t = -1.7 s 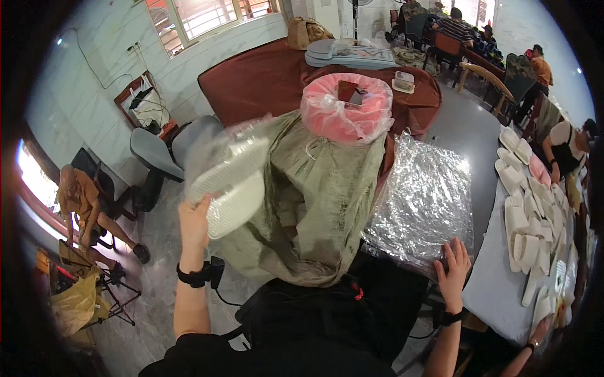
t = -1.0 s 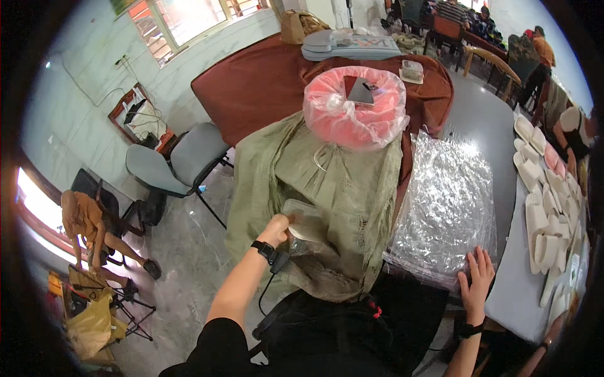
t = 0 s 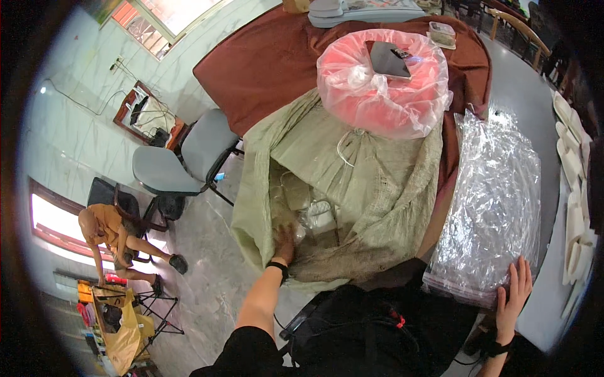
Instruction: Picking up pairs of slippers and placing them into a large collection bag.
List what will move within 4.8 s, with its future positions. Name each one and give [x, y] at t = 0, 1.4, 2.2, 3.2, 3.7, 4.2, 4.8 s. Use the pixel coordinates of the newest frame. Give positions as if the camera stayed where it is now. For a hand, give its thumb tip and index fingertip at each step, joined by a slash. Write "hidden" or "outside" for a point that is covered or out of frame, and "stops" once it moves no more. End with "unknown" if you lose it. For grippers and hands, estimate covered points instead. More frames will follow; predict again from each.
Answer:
left hand: [276, 237]/[287, 226] [433, 288]/[463, 273] [457, 276]/[476, 252] [459, 274]/[480, 254] [460, 275]/[474, 250] [457, 282]/[480, 252] [463, 276]/[487, 250]
right hand: [504, 286]/[516, 265] [528, 287]/[543, 265] unknown

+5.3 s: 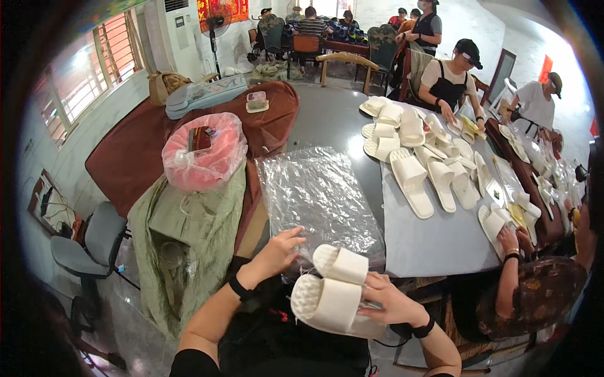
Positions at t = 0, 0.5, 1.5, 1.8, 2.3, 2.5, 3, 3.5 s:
pair of white slippers: [338, 292] [357, 284] [343, 221] [345, 206] stops
clear plastic bag: [319, 207] [314, 207] [334, 216] [332, 215] [344, 227] [341, 232] [339, 222] [333, 219]
left hand: [299, 256]/[306, 239] [297, 240]/[298, 236] [326, 253]/[346, 244] [322, 268]/[340, 252] [295, 260]/[314, 249] [299, 263]/[315, 251] [298, 257]/[301, 242] [325, 269]/[332, 230]
right hand: [357, 314]/[348, 292] [364, 311]/[358, 292] [333, 231]/[339, 217] [328, 206]/[339, 192] [415, 254]/[412, 250] [404, 242]/[402, 240] [390, 250]/[392, 248] [371, 226]/[366, 224]

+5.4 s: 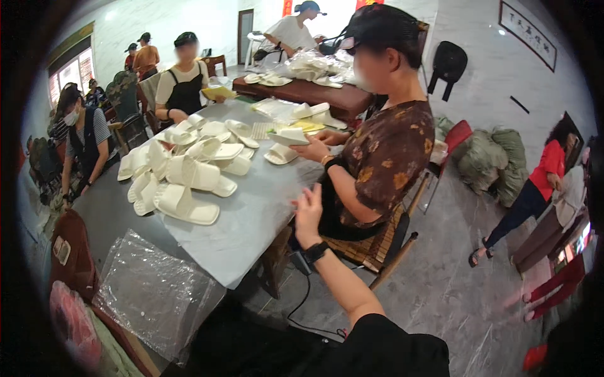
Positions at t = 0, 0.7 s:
right hand: [301, 194]/[313, 181] outside

